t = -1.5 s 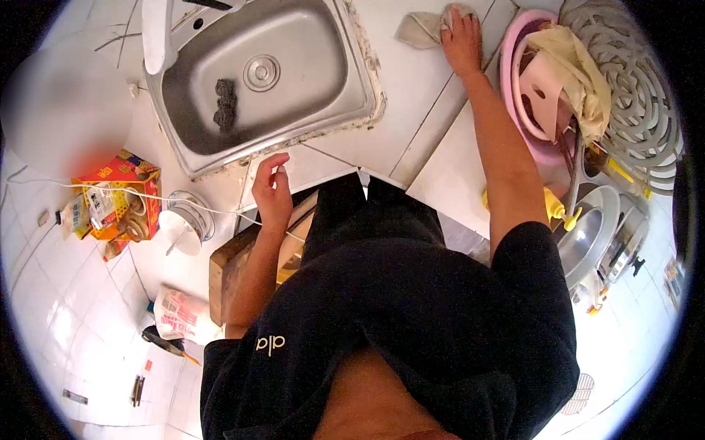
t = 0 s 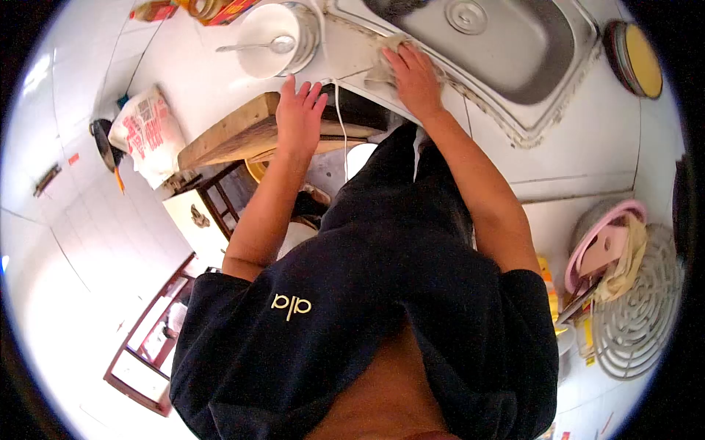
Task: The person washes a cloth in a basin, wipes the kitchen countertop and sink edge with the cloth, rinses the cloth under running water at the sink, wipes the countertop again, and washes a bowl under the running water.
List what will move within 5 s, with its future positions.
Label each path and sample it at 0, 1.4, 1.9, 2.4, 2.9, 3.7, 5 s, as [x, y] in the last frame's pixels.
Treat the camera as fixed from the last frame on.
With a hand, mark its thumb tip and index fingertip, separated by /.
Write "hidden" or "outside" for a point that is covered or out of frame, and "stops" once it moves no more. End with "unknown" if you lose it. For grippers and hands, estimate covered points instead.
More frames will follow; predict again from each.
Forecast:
grey-beige dishcloth: [392, 62] [458, 85] [382, 44] [525, 145] [525, 153] [579, 84] [580, 90]
stack of enamel bowls with yellow top bowl: [636, 59] [636, 59] [636, 59] [636, 59] [636, 59] [636, 59] [649, 149]
left hand: [289, 80]/[294, 79] [245, 75]/[225, 71] [333, 94]/[331, 70] [376, 99]/[383, 82] [402, 57]/[411, 40] [421, 42]/[423, 33] [419, 43]/[423, 34]
right hand: [401, 74]/[385, 49] [433, 100]/[413, 83] [355, 61]/[336, 49] [511, 158]/[504, 135] [526, 154]/[544, 138] [602, 71]/[606, 67] [638, 173]/[635, 161]

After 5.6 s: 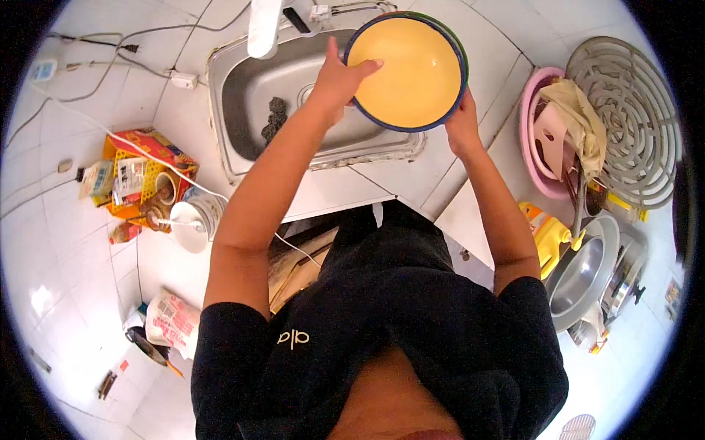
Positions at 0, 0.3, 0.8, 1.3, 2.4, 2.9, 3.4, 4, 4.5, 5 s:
grey-beige dishcloth: [421, 60] [421, 60] [421, 60] [421, 60] [421, 60] [421, 60] [443, 61] outside [444, 77] outside
stack of enamel bowls with yellow top bowl: [405, 71] [376, 79] [298, 75] hidden [500, 39] stops
left hand: [379, 66]/[344, 46] [346, 68]/[333, 46] [227, 29]/[198, 25] unknown
right hand: [440, 89]/[445, 74] [431, 73]/[442, 40] [386, 3]/outside unknown

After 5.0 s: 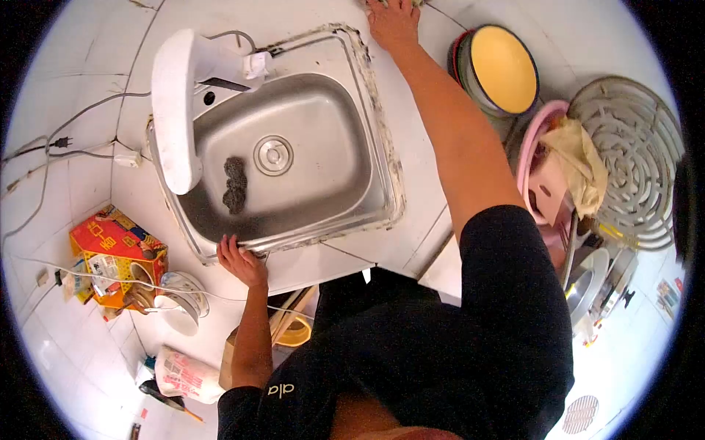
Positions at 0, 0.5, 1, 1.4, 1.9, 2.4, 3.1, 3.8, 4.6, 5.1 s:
grey-beige dishcloth: [397, 4] [389, 148] [406, 148] [422, 117] outside [290, 42] [203, 17] outside [349, 114] [195, 238]
left hand: [242, 248]/[235, 237] [243, 250]/[236, 238] [243, 251]/[236, 239] [242, 252]/[234, 240] [239, 250]/[232, 239] [238, 248]/[232, 238] [236, 246]/[231, 237] [236, 250]/[229, 240] [239, 255]/[227, 244] [182, 247]/[161, 238]
right hand: [376, 14]/outside [385, 167]/[378, 143] [406, 173]/[413, 149] [407, 148]/[419, 122] outside [286, 34]/[288, 32] [210, 19]/[195, 22] [276, 23]/[267, 32] [351, 113]/[334, 108] [225, 244]/[206, 225]

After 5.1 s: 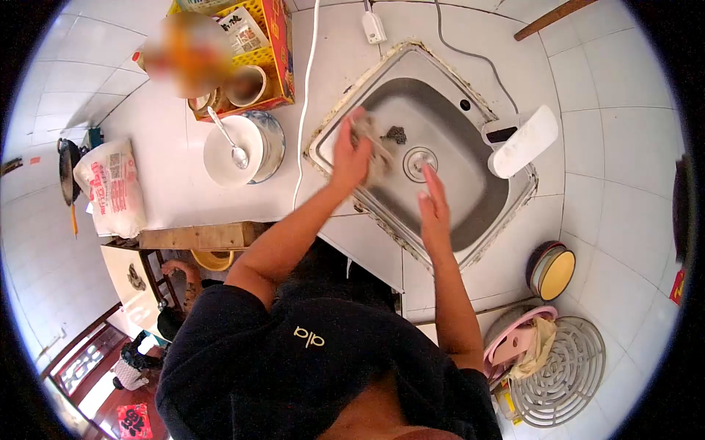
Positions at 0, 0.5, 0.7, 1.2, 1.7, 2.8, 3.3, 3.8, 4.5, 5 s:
grey-beige dishcloth: [370, 147] [336, 48] [337, 17] [356, 60] [354, 68] [354, 68] [371, 50] [443, 13] [471, 47] [497, 34]
white plug on grey cord: [373, 29] [373, 29] [373, 29] [373, 29] [369, 27] [334, 4] stops
left hand: [370, 142]/[362, 113] [354, 56]/[344, 35] [349, 26]/[346, 7] [369, 66]/[366, 50] outside outside [370, 60]/[366, 39] [438, 17]/[444, 7] [463, 52]/[474, 48] [492, 39]/[498, 29]
right hand: [423, 196]/[425, 171] [505, 244]/[518, 242] [503, 241]/[517, 239] stops

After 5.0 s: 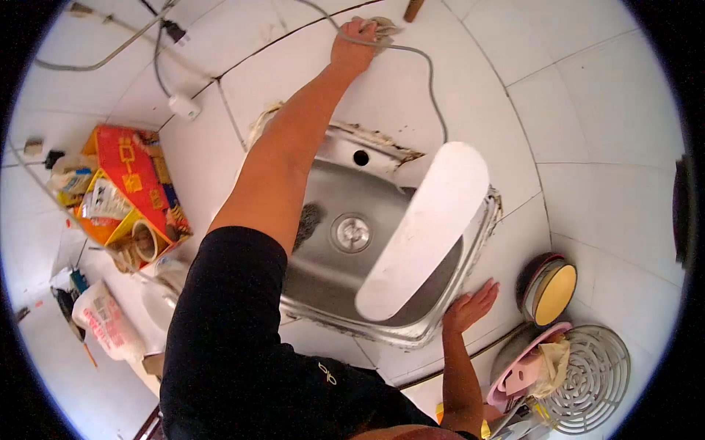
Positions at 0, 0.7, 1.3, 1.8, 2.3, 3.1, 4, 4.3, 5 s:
grey-beige dishcloth: [377, 30] [434, 57] [389, 110] [408, 141] [348, 128] [358, 249] [347, 275] [347, 259] [377, 218]
white faucet handle: hidden hidden hidden hidden [435, 180] hidden [437, 201] [443, 202] [440, 214]
left hand: [372, 40]/[373, 23] [426, 68]/[435, 56] [383, 125]/[400, 120] [407, 146]/[412, 144] [342, 140]/[338, 133] [366, 261]/[355, 240] [338, 270]/[348, 265] [338, 253]/[351, 249] [354, 202]/[364, 198]
right hand: [472, 292]/[493, 281] [472, 292]/[494, 280] [472, 294]/[493, 283] [474, 298]/[493, 286] [474, 302]/[497, 291] [426, 245]/[453, 218] [429, 229]/[458, 200] [443, 226]/[441, 211] [414, 253]/[436, 237]

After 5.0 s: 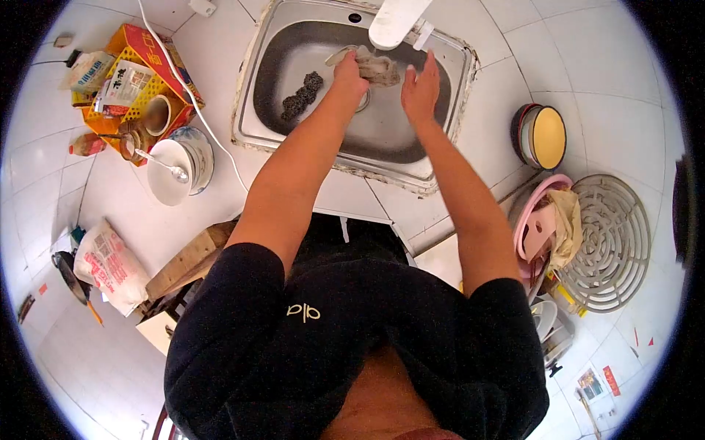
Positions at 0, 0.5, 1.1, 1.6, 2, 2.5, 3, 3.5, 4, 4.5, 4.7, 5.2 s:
grey-beige dishcloth: [372, 68] [373, 63] [375, 67] [380, 73] [377, 79] [379, 69] [380, 66] [382, 63] [354, 69] [382, 74] [380, 75] [373, 73]
white faucet handle: [423, 35] [423, 35] [429, 53] hidden hidden hidden hidden hidden hidden hidden hidden hidden
left hand: [352, 49]/[359, 50] [346, 44]/[349, 48] [369, 61]/[369, 60] [368, 61]/[369, 62] [373, 63]/[363, 62] [378, 60]/[372, 63] [370, 63]/[368, 68] [379, 64]/[370, 60] [367, 43]/[379, 47] [384, 57]/[386, 57] [377, 56]/[379, 54] [369, 66]/[371, 64]
right hand: [408, 64]/[423, 52] [403, 64]/[390, 63] [420, 47]/[424, 52] [414, 36]/[414, 47] [404, 64]/[385, 70] [375, 62]/[365, 63] [388, 79]/[380, 75] [390, 64]/[376, 63] [354, 56]/[348, 62] [367, 87]/[368, 86] [372, 84]/[377, 81] [377, 69]/[385, 58]

